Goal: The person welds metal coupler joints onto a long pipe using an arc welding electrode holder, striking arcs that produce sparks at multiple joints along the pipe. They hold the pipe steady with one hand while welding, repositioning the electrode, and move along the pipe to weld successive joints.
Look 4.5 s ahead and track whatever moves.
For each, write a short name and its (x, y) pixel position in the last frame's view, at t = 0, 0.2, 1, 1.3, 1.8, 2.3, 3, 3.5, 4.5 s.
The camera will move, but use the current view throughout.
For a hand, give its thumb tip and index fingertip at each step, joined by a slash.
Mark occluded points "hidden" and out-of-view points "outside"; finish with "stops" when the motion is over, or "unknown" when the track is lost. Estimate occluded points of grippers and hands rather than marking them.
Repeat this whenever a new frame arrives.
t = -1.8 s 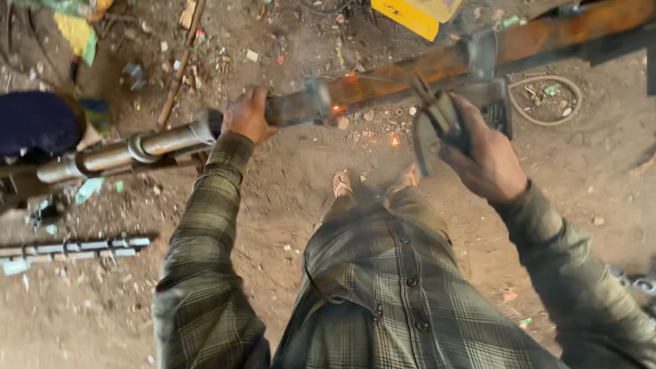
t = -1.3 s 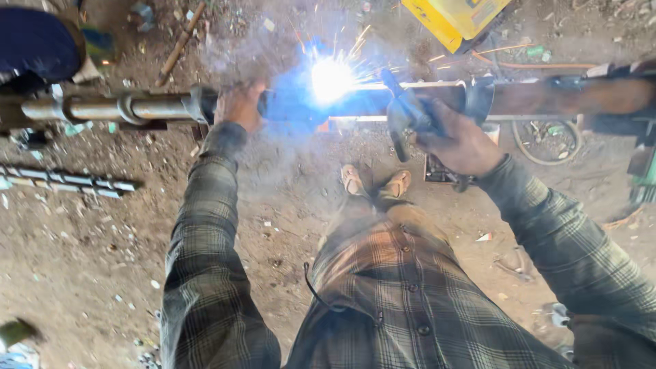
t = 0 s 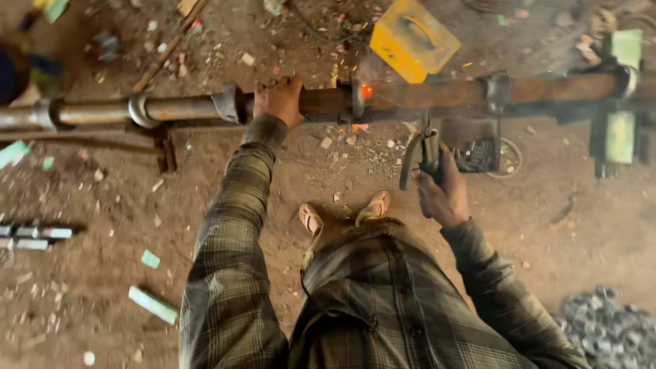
welding electrode holder: (428, 154) (410, 169) (405, 159) (400, 155) (520, 232) (490, 275) (378, 264) (346, 273) (295, 181)
small dark metal pin: hidden hidden hidden hidden hidden (460, 150) (304, 107) (317, 95) (329, 105)
left hand: (303, 114)/(299, 80) (306, 108)/(307, 63) (307, 256)/(298, 244) (337, 241)/(330, 222) (454, 160)/(458, 144) (462, 152)/(461, 142) (302, 114)/(303, 107) (308, 95)/(326, 85) (318, 84)/(327, 80)
right hand: (418, 174)/(431, 143) (402, 178)/(416, 146) (395, 177)/(415, 145) (394, 174)/(413, 142) (507, 239)/(532, 226) (476, 274)/(498, 270) (364, 262)/(383, 261) (333, 274)/(357, 271) (275, 185)/(304, 182)

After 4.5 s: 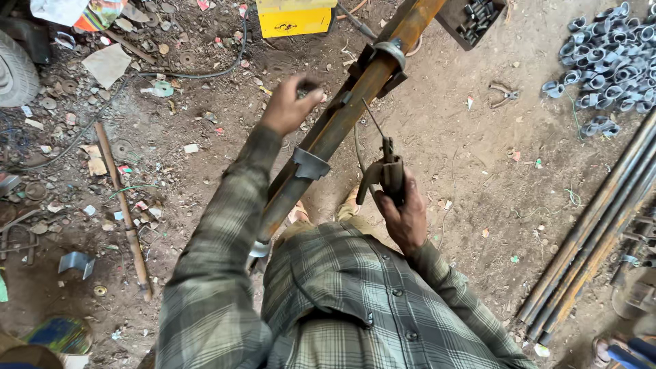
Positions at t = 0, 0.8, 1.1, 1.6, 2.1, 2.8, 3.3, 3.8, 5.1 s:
welding electrode holder: (391, 174) (371, 175) (372, 174) (373, 170) (374, 166) (389, 153) hidden hidden (326, 271)
long rusty pipe with couplers: (410, 26) (410, 26) (410, 26) (410, 26) (410, 26) (410, 26) (410, 26) (410, 26) (284, 180)
left hand: (324, 91)/(322, 82) (288, 181)/(283, 163) (312, 173)/(307, 145) (298, 168)/(293, 146) (231, 223)/(222, 211) (304, 273)/(296, 267) (315, 272)/(304, 264) (307, 278)/(293, 268) (249, 256)/(213, 226)
right hand: (381, 194)/(397, 168) (363, 194)/(381, 161) (364, 194)/(378, 164) (366, 192)/(379, 166) (371, 188)/(379, 152) (389, 168)/(386, 138) unknown

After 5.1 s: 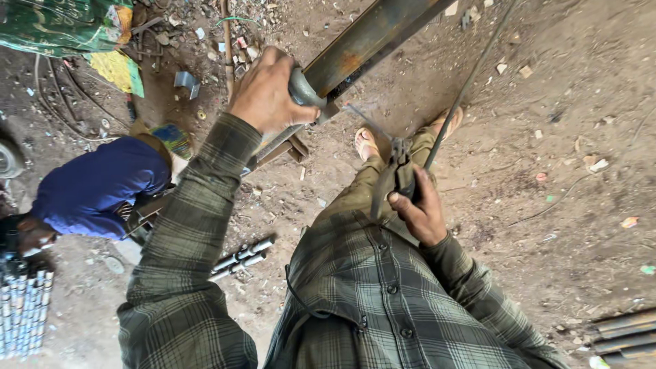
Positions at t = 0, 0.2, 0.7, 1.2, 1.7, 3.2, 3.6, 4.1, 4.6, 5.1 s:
welding electrode holder: (401, 174) (406, 171) (386, 165) (377, 158) (378, 157) (388, 8) outside outside (421, 68) (409, 84)
long rusty pipe with couplers: (395, 21) (396, 23) (391, 23) (392, 16) (388, 16) outside outside outside outside outside
left hand: (315, 119)/(286, 66) (320, 121)/(289, 74) (318, 114)/(290, 67) (313, 101)/(292, 59) (315, 108)/(290, 65) (291, 132)/(267, 104) (289, 126)/(263, 99) (298, 133)/(266, 99) (292, 112)/(272, 86) (277, 129)/(243, 90)
right hand: (391, 196)/(403, 164) (396, 191)/(409, 159) (378, 182)/(390, 150) (370, 179)/(375, 161) (372, 178)/(377, 148) (412, 32)/outside (413, 10)/outside (411, 6)/outside (423, 106)/(422, 50) (408, 111)/(414, 54)

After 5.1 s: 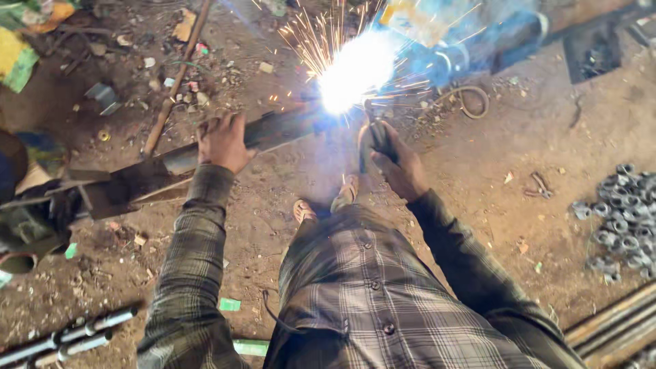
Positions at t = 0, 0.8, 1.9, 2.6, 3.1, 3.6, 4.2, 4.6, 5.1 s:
welding electrode holder: (377, 140) (447, 169) (563, 182) (484, 184) (423, 223) (387, 262) (317, 239) (290, 201) (277, 187)
long rusty pipe with couplers: (554, 18) (338, 99) stops
small dark metal pin: hidden hidden (611, 68) (341, 142) (267, 126) (282, 111) (297, 115) (279, 127) hidden
left hand: (260, 150)/(244, 110) (363, 220)/(358, 210) (598, 84)/(601, 67) (351, 150)/(347, 137) (269, 130)/(270, 120) (285, 123)/(286, 118) (286, 131)/(290, 124) (267, 118)/(279, 103) (216, 158)/(221, 136)
right hand: (375, 156)/(383, 125) (438, 173)/(452, 154) (561, 187)/(557, 184) (481, 192)/(483, 183) (416, 239)/(424, 222) (377, 278)/(391, 258) (304, 251)/(311, 233) (275, 214)/(299, 196) (261, 198)/(284, 181)

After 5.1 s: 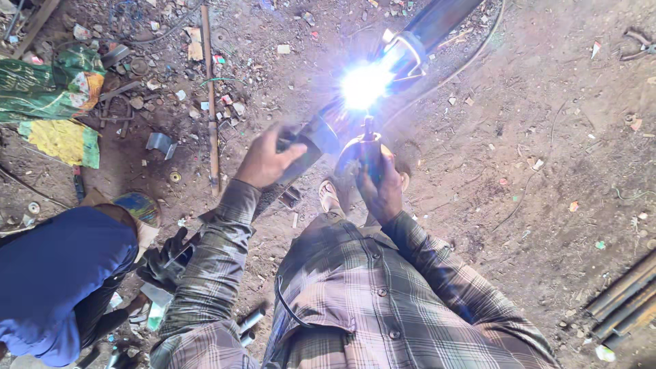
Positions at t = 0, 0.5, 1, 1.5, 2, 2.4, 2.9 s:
welding electrode holder: (370, 154) (370, 154) (371, 155) (369, 146) (380, 130) (388, 121) (451, 144)
left hand: (304, 147)/(296, 125) (326, 138)/(312, 113) (337, 125)/(330, 107) (305, 209)/(299, 198) (237, 272)/(229, 273) (236, 256)/(227, 262) (307, 230)/(304, 228)
right hand: (358, 171)/(375, 145) (360, 170)/(370, 145) (365, 171)/(373, 142) (366, 161)/(371, 129) (373, 148)/(374, 118) (385, 141)/(381, 115) (445, 161)/(444, 142)

